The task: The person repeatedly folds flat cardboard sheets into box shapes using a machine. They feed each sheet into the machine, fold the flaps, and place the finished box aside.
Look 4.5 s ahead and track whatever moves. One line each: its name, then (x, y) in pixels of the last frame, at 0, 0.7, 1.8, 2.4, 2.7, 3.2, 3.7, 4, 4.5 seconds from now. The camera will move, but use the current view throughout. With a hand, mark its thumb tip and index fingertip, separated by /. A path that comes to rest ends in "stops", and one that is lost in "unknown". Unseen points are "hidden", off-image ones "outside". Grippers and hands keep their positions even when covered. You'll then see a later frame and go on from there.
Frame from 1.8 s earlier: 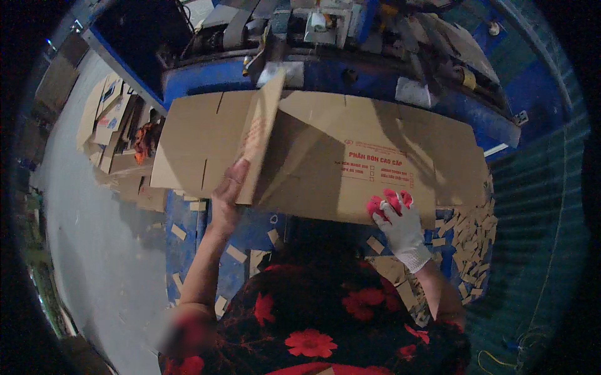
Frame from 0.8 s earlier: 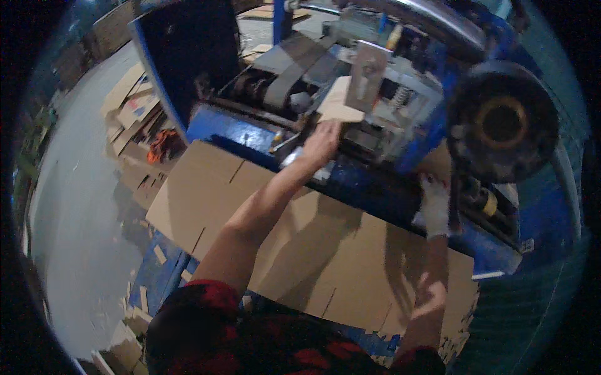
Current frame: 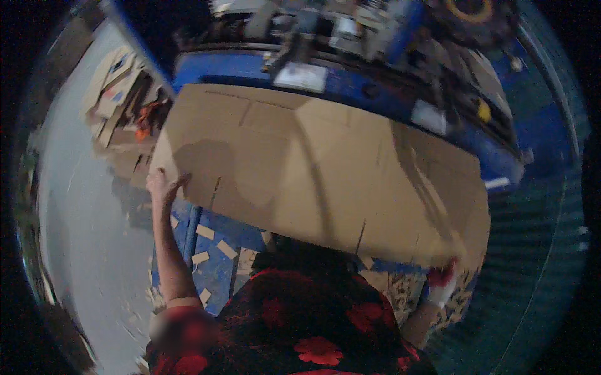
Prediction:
brown cardboard box blank with red print: (315, 173) (353, 144) hidden hidden hidden hidden hidden hidden hidden
brown cardboard box blank with red print: hidden (360, 164) (360, 164) (360, 164) (360, 164) (360, 164) (355, 171) (347, 175) (313, 171)
left hand: (185, 177)/(162, 175) (261, 159)/(272, 136) (168, 140)/(162, 132) (174, 139)/(164, 133) (178, 136)/(166, 133) (162, 148)/(148, 150) (159, 162)/(154, 160) (165, 179)/(167, 162) (218, 230)/(212, 176)
right hand: (453, 265)/(453, 256) (397, 212)/(385, 198) (474, 176)/(485, 177) (494, 213)/(496, 218) (470, 227)/(467, 226) (483, 237)/(491, 242) (461, 225)/(469, 228) (456, 234)/(453, 228) (370, 259)/(365, 239)

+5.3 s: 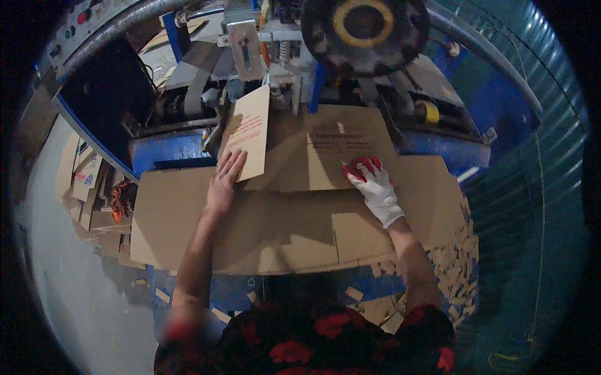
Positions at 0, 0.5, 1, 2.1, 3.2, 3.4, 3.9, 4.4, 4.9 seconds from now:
brown cardboard box blank with red print: (305, 150) (250, 82) hidden hidden hidden hidden hidden hidden hidden
brown cardboard box blank with red print: (296, 225) (296, 225) (277, 226) (295, 222) hidden hidden hidden hidden hidden
brown cardboard box blank with red print: hidden hidden hidden (163, 226) (163, 226) (282, 228) (317, 232) (318, 227) (316, 223)
left hand: (235, 173)/(242, 153) (257, 117)/(251, 101) (168, 249)/(145, 244) (227, 285)/(201, 245) (186, 212)/(174, 201) (161, 247)/(147, 237) (136, 244)/(118, 235) (124, 243)/(121, 235) (124, 242)/(120, 237)
right hand: (366, 187)/(350, 176) (374, 127)/(363, 109) (413, 250)/(436, 231) (369, 272)/(361, 267) (401, 198)/(412, 178) (401, 240)/(414, 223) (430, 268)/(434, 265) (449, 257)/(449, 250) (437, 210)/(462, 204)

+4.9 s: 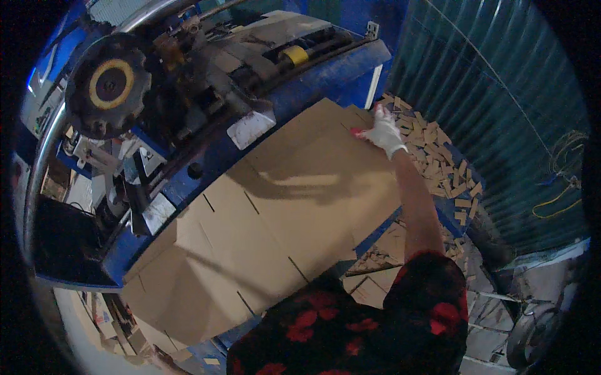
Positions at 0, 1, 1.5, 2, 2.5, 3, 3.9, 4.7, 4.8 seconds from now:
brown cardboard box blank with red print: (258, 225) (252, 236) (235, 267) (225, 274) (203, 203) (190, 182) hidden hidden hidden
brown cardboard box blank with red print: hidden hidden hidden (252, 247) (252, 247) (252, 247) (223, 247) (257, 237) (252, 238)
left hand: (154, 342)/(150, 340) (164, 354)/(162, 351) (182, 356)/(174, 351) (209, 330)/(191, 320) (175, 262)/(165, 243) (172, 238)/(159, 220) (159, 317)/(149, 328) (160, 339)/(156, 342) (151, 345)/(147, 340)
right hand: (359, 133)/(382, 108) (397, 171)/(388, 171) (455, 166)/(460, 127) (316, 277)/(294, 273) (275, 195)/(252, 196) (260, 169)/(239, 171) (310, 175)/(297, 154) (386, 194)/(393, 181) (384, 194)/(392, 184)

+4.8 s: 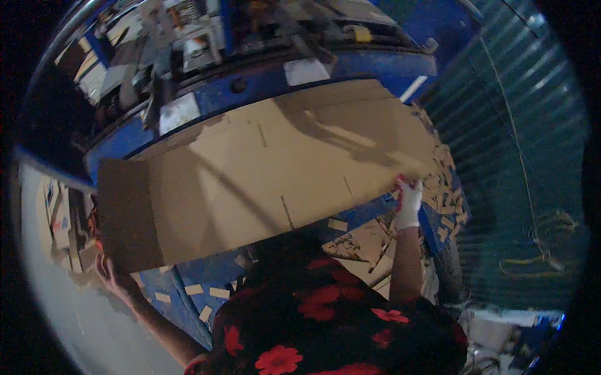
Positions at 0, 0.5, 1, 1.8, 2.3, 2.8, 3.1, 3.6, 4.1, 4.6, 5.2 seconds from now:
brown cardboard box blank with red print: (263, 173) (266, 177) (245, 178) (248, 111) (260, 35) hidden hidden hidden hidden hidden hidden
brown cardboard box blank with red print: hidden hidden (268, 201) (268, 201) (268, 201) (268, 201) (268, 201) (260, 182) (256, 168) (255, 159) (242, 156)
left hand: (109, 260)/(105, 253) (122, 263)/(125, 253) (171, 245)/(162, 236) (176, 162)/(174, 137) (174, 88)/(173, 71) (120, 244)/(113, 235) (122, 246)/(114, 236) (121, 257)/(119, 261) (132, 255)/(129, 264) (126, 256)/(122, 262) (136, 248)/(127, 249)
right hand: (398, 178)/(407, 173) (411, 182)/(428, 170) (317, 226)/(301, 205) (312, 133)/(293, 124) (274, 54)/(265, 42) (373, 89)/(383, 90) (408, 84)/(412, 88) (432, 160)/(433, 162) (405, 122)/(413, 111) (420, 114)/(431, 105) (419, 117)/(429, 105)

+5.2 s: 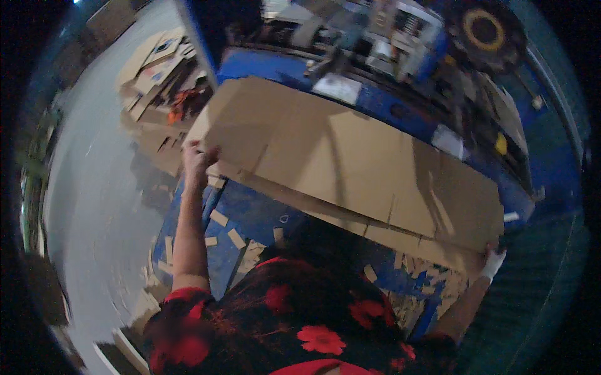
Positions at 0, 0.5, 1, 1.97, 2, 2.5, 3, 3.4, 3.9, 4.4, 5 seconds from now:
brown cardboard box blank with red print: (343, 159) (360, 169) (338, 184) (379, 103) (351, 67) hidden hidden hidden hidden hidden hidden
brown cardboard box blank with red print: hidden (353, 183) (353, 183) (353, 183) (353, 183) (355, 187) (372, 190) (368, 185) (392, 128) (395, 117) (380, 84)
left hand: (215, 149)/(204, 142) (222, 125)/(227, 119) (255, 184)/(261, 168) (346, 74)/(350, 62) (348, 70)/(351, 60) (210, 159)/(200, 149) (212, 162)/(202, 142) (286, 183)/(295, 157) (318, 121)/(333, 103) (329, 105)/(342, 91) (346, 70)/(358, 57)
right hand: (491, 243)/(503, 241) (488, 256)/(491, 249) (374, 264)/(378, 238) (434, 123)/(426, 105) (436, 116)/(430, 98) (446, 269)/(476, 273) (465, 282)/(478, 276) (391, 250)/(388, 230) (411, 181)/(407, 164) (415, 164)/(409, 147) (429, 112)/(423, 96)

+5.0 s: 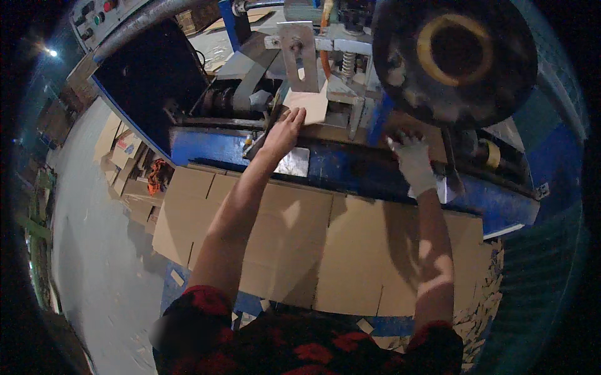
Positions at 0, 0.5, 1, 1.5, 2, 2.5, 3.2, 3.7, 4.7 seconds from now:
brown cardboard box blank with red print: (315, 246) (315, 246) (315, 246) (348, 259) (334, 279) (332, 256) (349, 160) hidden hidden
brown cardboard box blank with red print: hidden hidden hidden hidden hidden (311, 241) (311, 241) (311, 241) (301, 256)
left hand: (294, 129)/(304, 110) (170, 221)/(162, 214) (172, 220)/(159, 211) (136, 235)/(142, 227) (176, 268)/(172, 257) (247, 267)/(248, 248) (293, 172)/(300, 145) (253, 194)/(252, 175) (199, 271)/(188, 250)
right hand: (400, 152)/(390, 136) (459, 286)/(488, 287) (483, 300)/(491, 304) (469, 304)/(479, 299) (456, 325)/(461, 314) (380, 306)/(369, 292) (414, 204)/(397, 184) (438, 211)/(445, 187) (359, 331)/(369, 311)

